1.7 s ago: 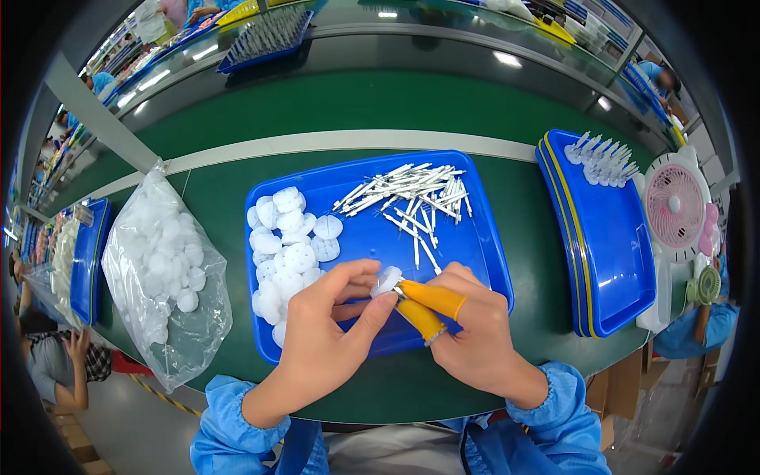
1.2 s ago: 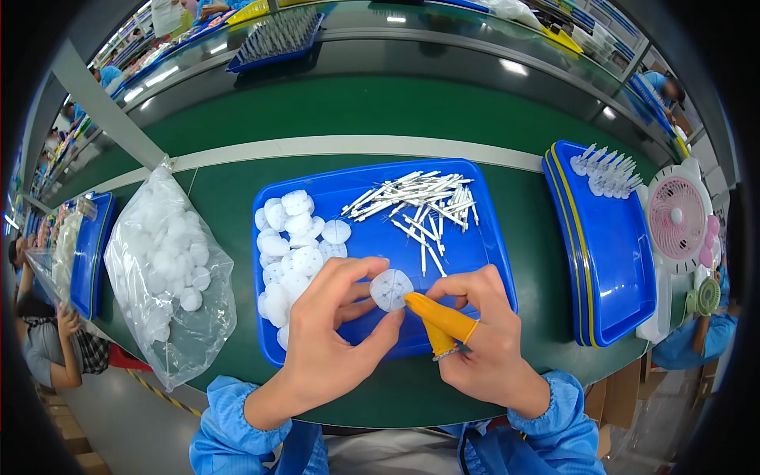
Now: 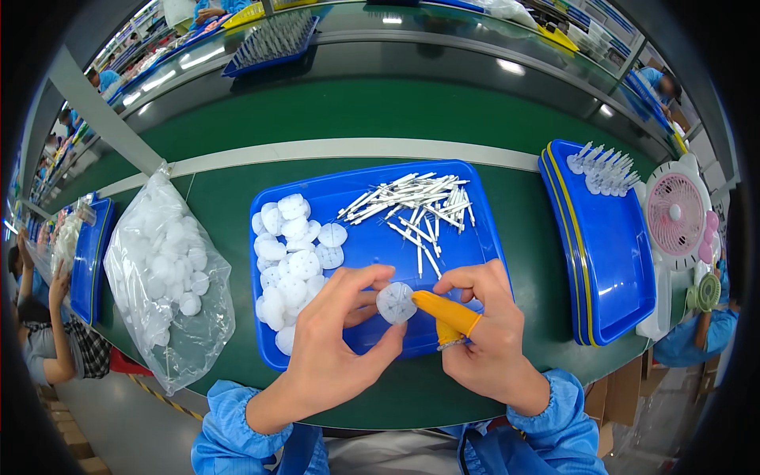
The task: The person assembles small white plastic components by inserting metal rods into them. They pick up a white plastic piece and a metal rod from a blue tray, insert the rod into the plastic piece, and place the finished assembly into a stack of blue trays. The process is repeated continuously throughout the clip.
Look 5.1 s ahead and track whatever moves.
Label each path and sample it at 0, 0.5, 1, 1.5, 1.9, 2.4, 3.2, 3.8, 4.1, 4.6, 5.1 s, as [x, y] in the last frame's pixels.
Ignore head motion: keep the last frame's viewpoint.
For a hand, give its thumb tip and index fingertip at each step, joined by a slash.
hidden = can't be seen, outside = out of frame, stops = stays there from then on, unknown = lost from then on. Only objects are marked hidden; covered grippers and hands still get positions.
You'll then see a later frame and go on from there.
white round plastic disc: [397, 303] [404, 313] [403, 309] [399, 305] [400, 304] [431, 305] [577, 180] hidden hidden hidden hidden
white round plastic disc: hidden hidden hidden hidden hidden hidden [337, 246] [356, 269] [374, 283] [389, 295] [390, 304]
thin white rod with metal tip: hidden hidden hidden hidden hidden hidden hidden [426, 286] [412, 304] [409, 302] [399, 308]
left hand: [394, 329]/[390, 268] [403, 340]/[401, 277] [403, 336]/[400, 276] [401, 332]/[395, 272] [406, 334]/[396, 271] [343, 259]/[338, 233] [329, 255]/[333, 239] [351, 274]/[348, 255] [371, 291]/[370, 278] [383, 308]/[381, 295] [389, 319]/[387, 302]
right hand: [446, 331]/[420, 301] [441, 334]/[411, 303] [446, 333]/[410, 302] [441, 350]/[416, 330] [449, 335]/[427, 311] [439, 316]/[438, 300] [594, 171]/[588, 154] [450, 291]/[435, 280] [435, 336]/[421, 303] [433, 336]/[419, 305] [418, 339]/[410, 319]

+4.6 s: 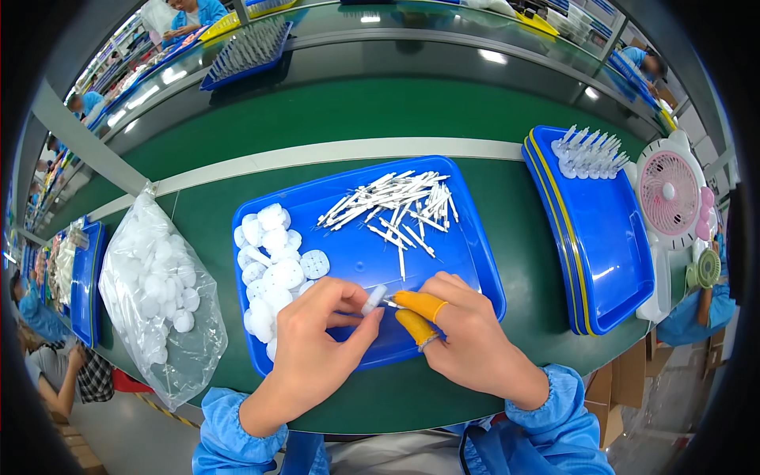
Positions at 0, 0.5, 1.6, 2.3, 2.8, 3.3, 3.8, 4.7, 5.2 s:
white round plastic disc: [374, 299] [376, 308] [371, 299] [374, 308] [314, 260] [356, 290] [365, 297] [371, 303] [356, 293]
thin white rod with metal tip: [395, 305] [385, 311] [396, 326] [364, 304] [341, 286] [380, 321] [389, 325] [377, 328] [370, 330]
thin white rod with metal tip: [401, 261] [401, 261] [396, 308] [383, 313] [343, 283] [384, 318] [394, 321] [384, 323] [378, 324]
thin white rod with metal tip: hidden hidden [365, 255] [365, 255] [367, 242] [413, 277] [391, 302] [380, 305] [386, 316]
thin white rod with metal tip: hidden hidden [377, 251] [377, 251] [396, 273] [414, 295] hidden hidden [405, 296]
left hand: [370, 313]/[366, 300] [377, 323]/[373, 307] [370, 310]/[370, 296] [376, 323]/[370, 308] [311, 270]/[308, 261] [358, 302]/[354, 290] [366, 311]/[364, 294] [371, 319]/[366, 303] [358, 306]/[355, 289]
right hand: [423, 338]/[405, 308] [408, 342]/[398, 322] [433, 338]/[407, 307] [411, 341]/[400, 322] [384, 261]/[386, 249] [440, 302]/[425, 278] [430, 337]/[405, 303] [407, 336]/[391, 315] [434, 312]/[418, 293]

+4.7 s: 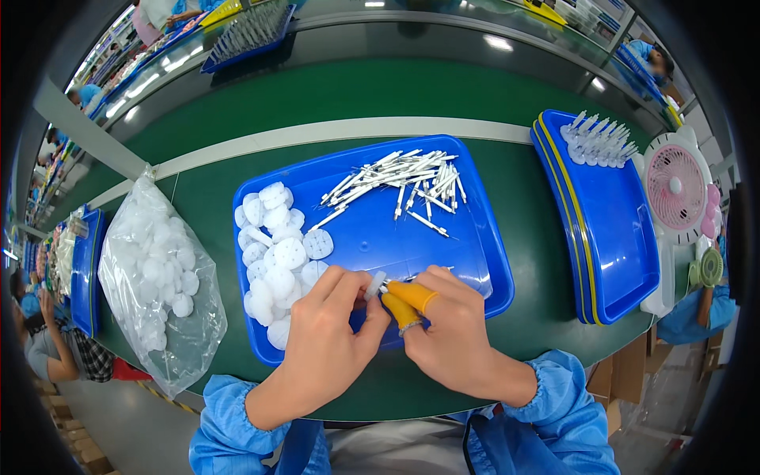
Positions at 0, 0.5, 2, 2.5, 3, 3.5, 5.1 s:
white round plastic disc: [375, 285] [359, 275] [383, 278] [382, 279] [382, 278] [393, 290] [391, 291]
thin white rod with metal tip: hidden [411, 277] [391, 284] hidden hidden hidden hidden
left hand: [374, 302]/[370, 285] [362, 288]/[358, 271] [379, 299]/[374, 279] [388, 307]/[378, 255] [390, 308]/[377, 249] [396, 319]/[385, 256] [400, 318]/[387, 254]
right hand: [412, 320]/[396, 298] [440, 295]/[424, 276] [418, 317]/[402, 293] [431, 321]/[405, 282] [440, 332]/[408, 297] [443, 325]/[414, 289] [449, 333]/[417, 300]

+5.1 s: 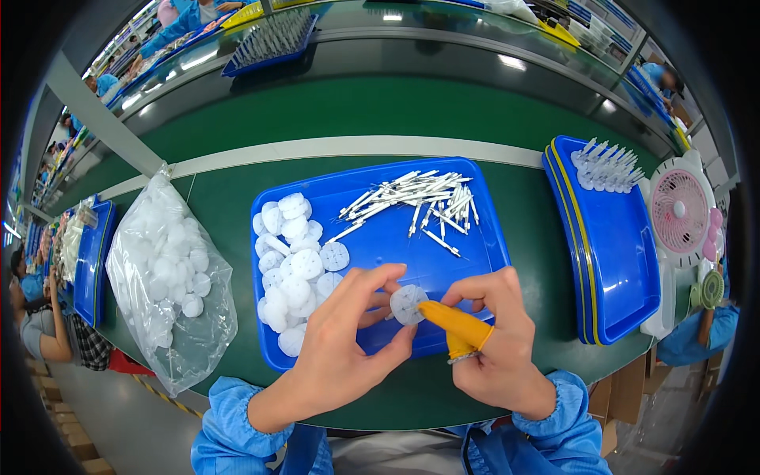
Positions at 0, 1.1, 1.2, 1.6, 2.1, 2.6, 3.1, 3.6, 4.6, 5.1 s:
white round plastic disc: [408, 305] [425, 290] [429, 294] [558, 240] [627, 200] stops
white round plastic disc: hidden hidden hidden hidden hidden [305, 232] [331, 247] [393, 291] [394, 306] [373, 282]
thin white rod with metal tip: [346, 233] [346, 233] [346, 233] [346, 233] [346, 233] [346, 233] [383, 265] [414, 306] [402, 309] [399, 305]
thin white rod with metal tip: [441, 242] [441, 242] [441, 242] [441, 242] [441, 242] [441, 242] [441, 242] [441, 242] [441, 242] [424, 253]
left hand: [411, 332]/[404, 269] [350, 275]/[341, 235] [336, 261]/[327, 230] [338, 270]/[331, 251] [331, 254]/[330, 245] [303, 239]/[297, 217] [327, 256]/[322, 245] [388, 303]/[386, 288] [391, 320]/[391, 307] [373, 290]/[375, 276]
right hand: [457, 347]/[430, 315] [447, 305]/[449, 288] [447, 300]/[450, 286] [578, 239]/[573, 217] [640, 192]/[641, 186] [378, 269]/[367, 254] [399, 275]/[392, 265] [437, 331]/[416, 305] [423, 344]/[420, 331] [451, 284]/[430, 259]

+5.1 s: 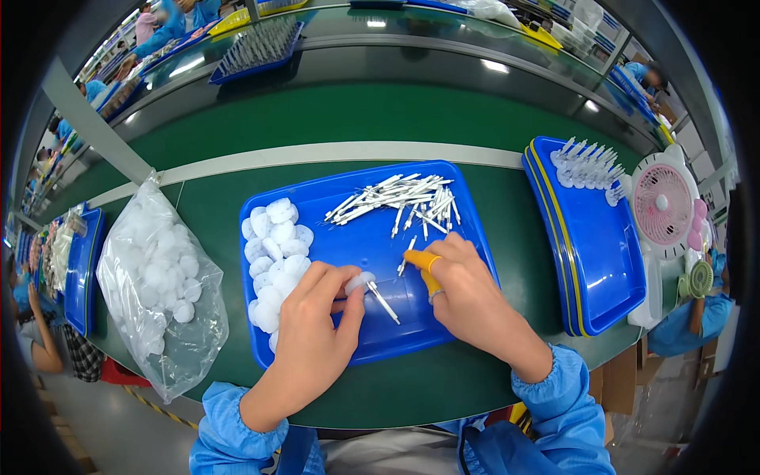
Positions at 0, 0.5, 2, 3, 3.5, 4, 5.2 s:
white round plastic disc: [359, 283] [368, 287] [369, 287] [373, 294] [365, 285] [363, 285] [371, 292]
thin white rod with metal tip: [385, 304] [393, 315] [390, 313] [389, 310] [388, 309] [377, 321] [392, 323]
thin white rod with metal tip: [407, 254] [397, 301] [395, 310] [394, 307] [393, 306] [387, 312] [398, 318]
thin white rod with metal tip: hidden hidden [424, 221] [384, 299] [395, 302] [392, 307] [400, 306]
left hand: [359, 291]/[360, 277] [364, 297]/[362, 286] [366, 296]/[366, 287] [374, 306]/[369, 293] [366, 299]/[364, 284] [365, 293]/[364, 282] [368, 304]/[364, 293]
right hand: [435, 283]/[414, 259] [426, 326]/[398, 299] [437, 235]/[435, 216] [412, 335]/[403, 317] [430, 288]/[413, 267] [448, 236]/[445, 229] [432, 328]/[407, 297]

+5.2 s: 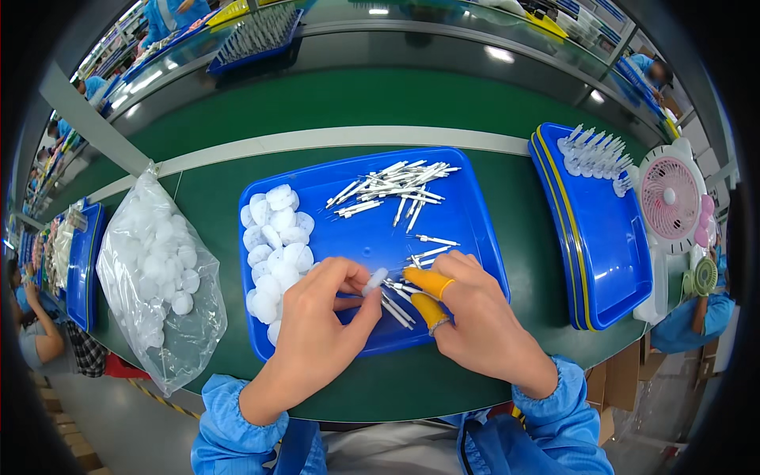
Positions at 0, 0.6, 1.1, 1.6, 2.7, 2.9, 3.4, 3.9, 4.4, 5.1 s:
white round plastic disc: [374, 281] [376, 289] [384, 279] [381, 285] [383, 284] [389, 292] [388, 291] [393, 297] [392, 293] [406, 298]
left hand: [370, 293]/[366, 282] [371, 301]/[370, 288] [386, 299]/[374, 259] [382, 310]/[372, 257] [383, 310]/[374, 259] [389, 315]/[381, 264] [388, 314]/[381, 264] [398, 321]/[390, 266] [398, 319]/[386, 266] [406, 332]/[391, 261]
right hand: [437, 319]/[411, 287] [418, 324]/[408, 308] [425, 314]/[405, 281] [439, 331]/[405, 290] [438, 332]/[408, 296] [434, 325]/[408, 288] [441, 325]/[410, 291] [439, 324]/[403, 293] [439, 333]/[400, 299] [430, 315]/[424, 280]

